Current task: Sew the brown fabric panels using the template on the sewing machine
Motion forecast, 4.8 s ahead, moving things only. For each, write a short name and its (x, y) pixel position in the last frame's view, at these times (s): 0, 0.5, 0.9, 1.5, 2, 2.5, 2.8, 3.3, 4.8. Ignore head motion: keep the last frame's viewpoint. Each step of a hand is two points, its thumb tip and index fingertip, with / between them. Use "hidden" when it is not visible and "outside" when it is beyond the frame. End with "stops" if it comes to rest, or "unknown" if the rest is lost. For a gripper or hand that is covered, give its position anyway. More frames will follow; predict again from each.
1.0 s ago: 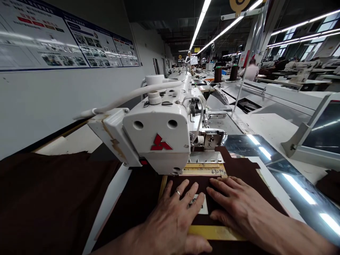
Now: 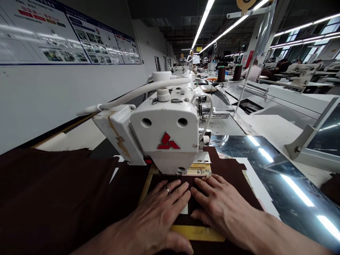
white sewing template with yellow frame: (183, 232) (171, 232) (162, 232) (149, 232) (146, 230) (147, 228) (146, 229) (145, 226) (152, 204)
large brown fabric panel: (130, 197) (119, 194) (111, 194) (104, 192) (105, 189) (102, 188) (102, 188) (102, 187) (104, 181)
small brown fabric piece with white label: (180, 200) (168, 201) (160, 201) (153, 199) (154, 199) (153, 198) (153, 199) (153, 197) (155, 183)
left hand: outside/(194, 192) (181, 252)/(186, 190) (173, 246)/(181, 191) (166, 222)/(175, 186) (175, 205)/(184, 186) (174, 213)/(183, 185) (169, 220)/(180, 189) (171, 219)/(180, 191) (167, 205)/(179, 195)
right hand: (193, 210)/(189, 193) (182, 212)/(182, 191) (179, 212)/(177, 193) (172, 216)/(170, 198) (180, 240)/(176, 216) (181, 236)/(181, 228) (177, 236)/(179, 223) (176, 236)/(182, 229) (181, 205)/(185, 201)

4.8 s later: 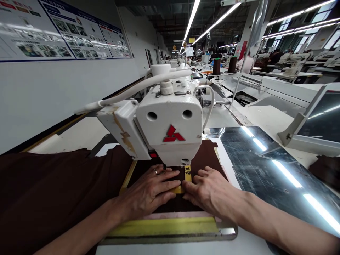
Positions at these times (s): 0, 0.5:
white sewing template with yellow frame: (158, 195) (161, 182)
small brown fabric piece with white label: (159, 176) (164, 168)
left hand: (172, 195)/(183, 185) (174, 182)/(183, 173)
right hand: (186, 194)/(189, 190) (196, 189)/(197, 189)

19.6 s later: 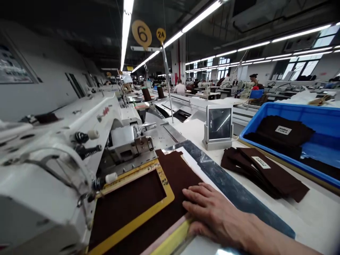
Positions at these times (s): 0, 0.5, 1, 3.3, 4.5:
white sewing template with yellow frame: (135, 224) (132, 225) (138, 227) (127, 241) (120, 249)
large brown fabric panel: (133, 202) (128, 203) (133, 208) (124, 219) outside
small brown fabric piece with white label: (268, 170) (268, 170) (268, 170) (184, 249) (158, 227)
right hand: (190, 235)/(182, 206) (191, 225)/(186, 208) (199, 233)/(188, 217) outside/(200, 251) (151, 206)/(156, 212)

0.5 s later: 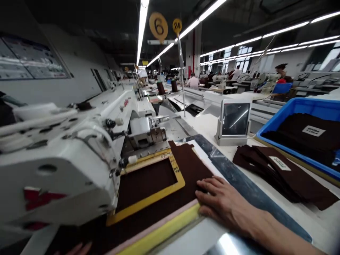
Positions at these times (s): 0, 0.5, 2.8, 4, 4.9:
white sewing template with yellow frame: (148, 202) (153, 205) (145, 213) (139, 218) (153, 210)
large brown fabric panel: (144, 184) (148, 189) (142, 196) (117, 243) (153, 223)
small brown fabric piece with white label: (287, 171) (287, 171) (192, 229) (170, 207) (156, 190)
right hand: (200, 211)/(195, 197) (206, 220)/(197, 205) outside/(207, 234) (164, 189)/(168, 195) (146, 182)/(145, 179)

